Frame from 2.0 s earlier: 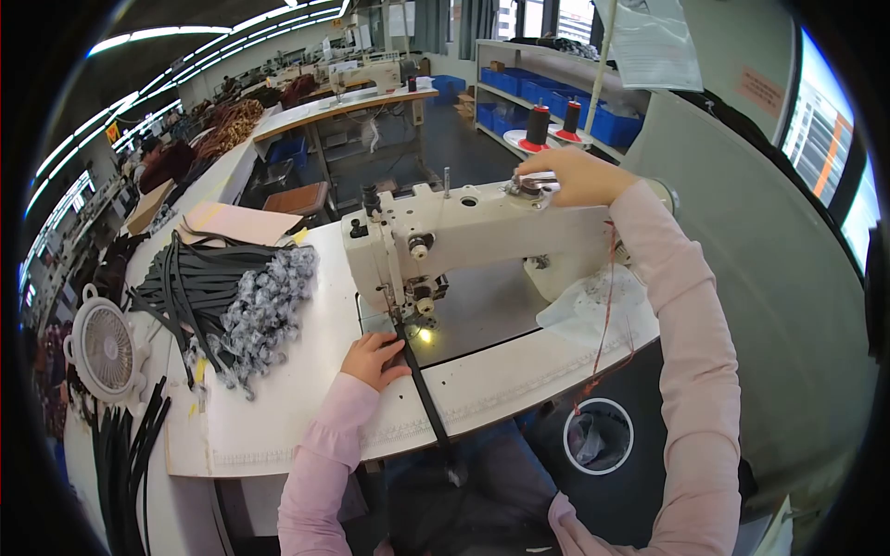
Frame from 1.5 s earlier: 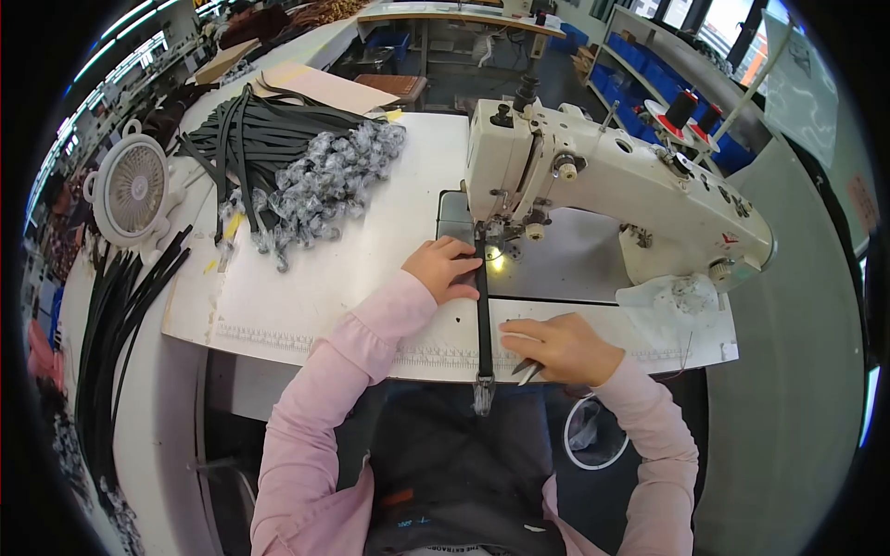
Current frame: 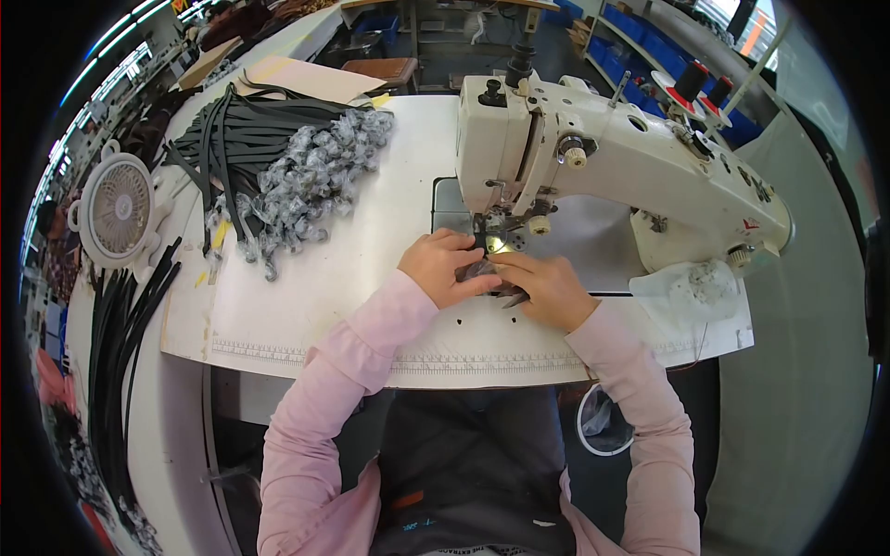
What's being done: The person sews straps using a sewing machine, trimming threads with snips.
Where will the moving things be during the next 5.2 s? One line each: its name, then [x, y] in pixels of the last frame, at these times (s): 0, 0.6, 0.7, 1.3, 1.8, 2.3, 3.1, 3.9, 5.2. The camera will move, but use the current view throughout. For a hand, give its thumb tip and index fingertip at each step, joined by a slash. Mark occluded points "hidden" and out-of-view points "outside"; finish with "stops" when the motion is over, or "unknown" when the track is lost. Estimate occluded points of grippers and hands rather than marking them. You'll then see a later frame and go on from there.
black strap with wrapped clasps: [480, 247] [480, 236] [480, 236] [480, 235] [481, 233] stops
left hand: [481, 276]/[480, 251] [472, 266]/[482, 251] [472, 265]/[482, 250] [471, 263]/[482, 248] [472, 259]/[482, 245] stops
right hand: [522, 290]/[503, 276] [801, 216]/[801, 224] [791, 230]/[784, 236] [790, 231]/[782, 233] [793, 222]/[788, 227] [794, 226]/[789, 228] [792, 234]/[787, 232] [791, 228]/[784, 232] [777, 252]/[768, 249]

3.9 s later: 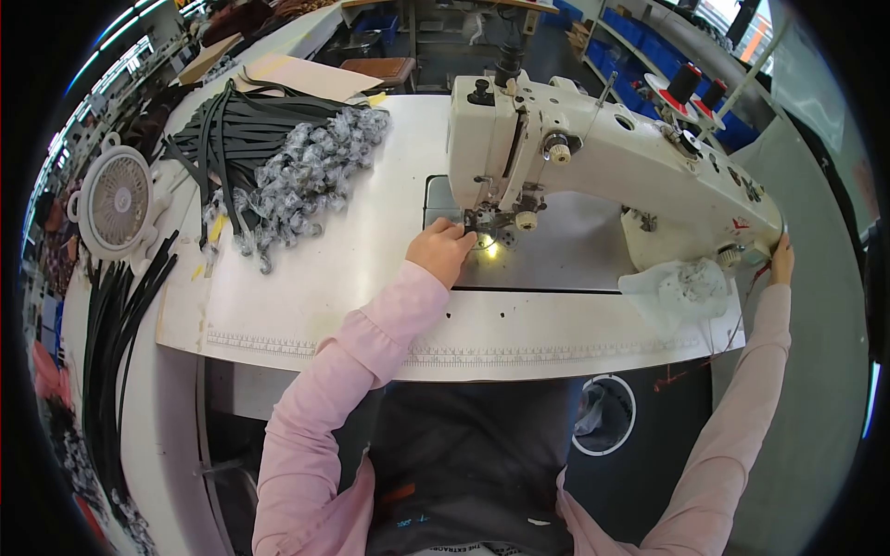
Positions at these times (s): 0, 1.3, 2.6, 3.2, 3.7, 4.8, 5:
black strap with wrapped clasps: [470, 225] [469, 224] [408, 148] [408, 148] [408, 148] hidden hidden
black strap with wrapped clasps: hidden hidden [195, 181] [212, 238] [446, 398] [466, 311] [454, 310]
left hand: [460, 252]/[470, 237] [458, 252]/[469, 239] [248, 223]/[251, 216] [283, 321]/[281, 314] [404, 358]/[414, 342] [454, 269]/[461, 250] [451, 269]/[456, 246]
right hand: [784, 230]/[777, 234] [770, 253]/[761, 250] [780, 276]/[776, 271] [525, 405]/[509, 390] [465, 439]/[446, 451] [786, 278]/[783, 271] [773, 246]/[769, 245]

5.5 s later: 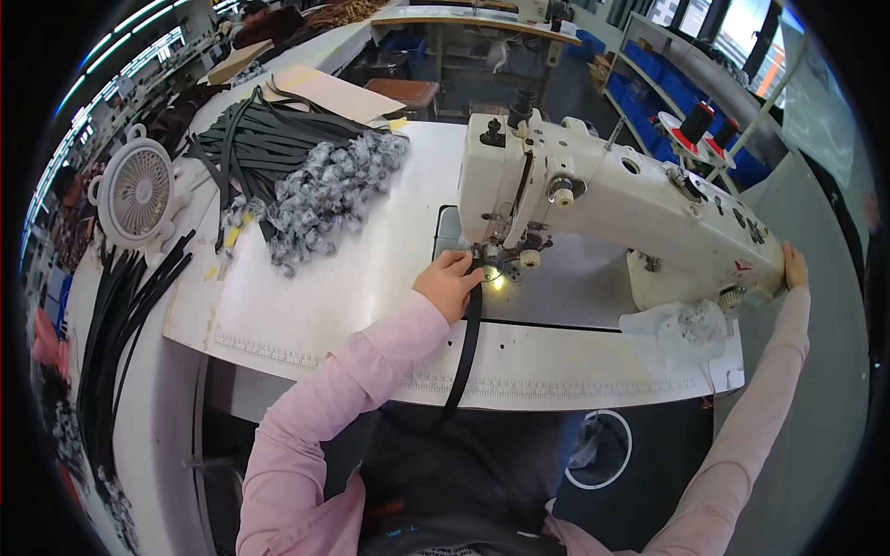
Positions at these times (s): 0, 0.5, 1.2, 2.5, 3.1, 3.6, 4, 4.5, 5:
right hand: [785, 240]/[785, 245] [774, 297]/[767, 291] [786, 286]/[778, 282] [772, 296]/[768, 291] [789, 246]/[789, 243] [789, 252]/[793, 254] [790, 257]/[781, 269] [788, 260]/[783, 270] [789, 283]/[781, 278]

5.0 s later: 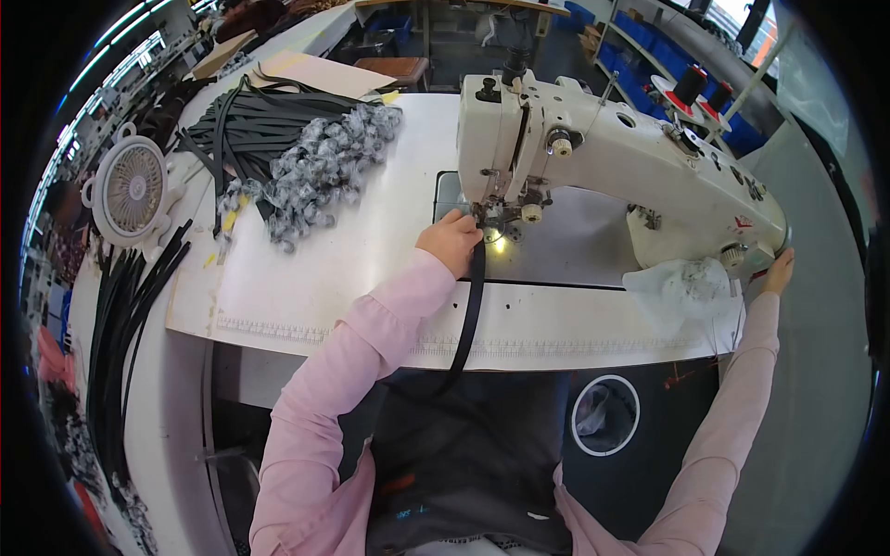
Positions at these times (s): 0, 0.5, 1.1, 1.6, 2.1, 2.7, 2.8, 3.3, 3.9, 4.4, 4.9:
black strap with wrapped clasps: hidden hidden hidden hidden hidden [430, 127] [426, 143] [413, 163] [411, 165] [187, 128] hidden
black strap with wrapped clasps: [473, 309] [478, 308] [488, 310] [499, 285] [444, 263] [471, 307] [471, 307] [471, 307] [449, 313] [430, 337] [440, 342]
metal thread snips on red cord: hidden hidden [546, 367] [504, 344] [513, 323] [534, 303] [524, 286] hidden hidden [499, 328] [500, 332]
left hand: [464, 247]/[478, 235] [465, 249]/[479, 236] [465, 260]/[477, 249] [456, 251]/[477, 242] [469, 172]/[464, 151] [419, 169]/[423, 159] [411, 210]/[417, 195] [426, 260]/[428, 228] [425, 257]/[430, 214] [79, 251]/[84, 227] [100, 355]/[101, 342]
right hand: [790, 245]/[781, 240] [776, 255]/[768, 248] [529, 351]/[526, 330] [494, 337]/[489, 323] [488, 327]/[485, 288] [513, 306]/[515, 290] [510, 286]/[517, 274] [469, 246]/[466, 231] [492, 318]/[478, 310] stops

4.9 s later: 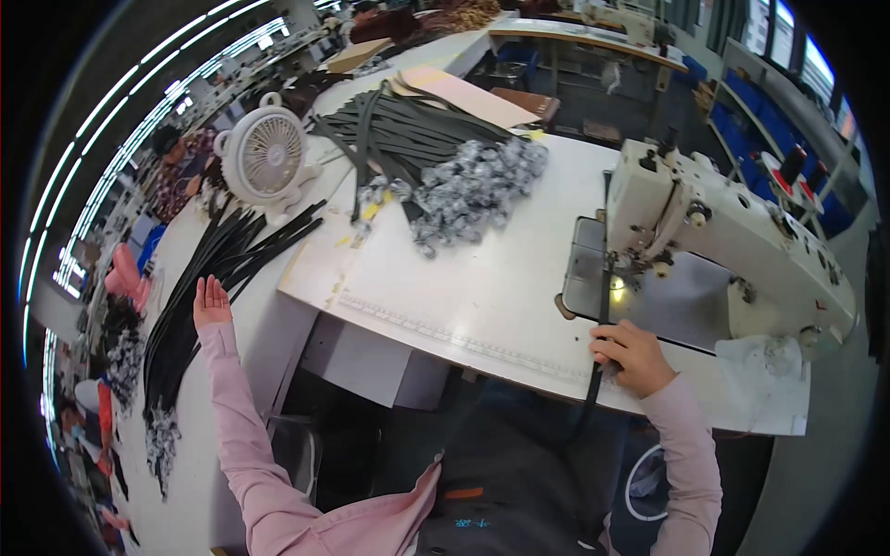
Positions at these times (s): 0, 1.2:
black strap with wrapped clasps: [599, 354] [642, 322]
left hand: [196, 290]/[200, 279] [594, 321]/[607, 290]

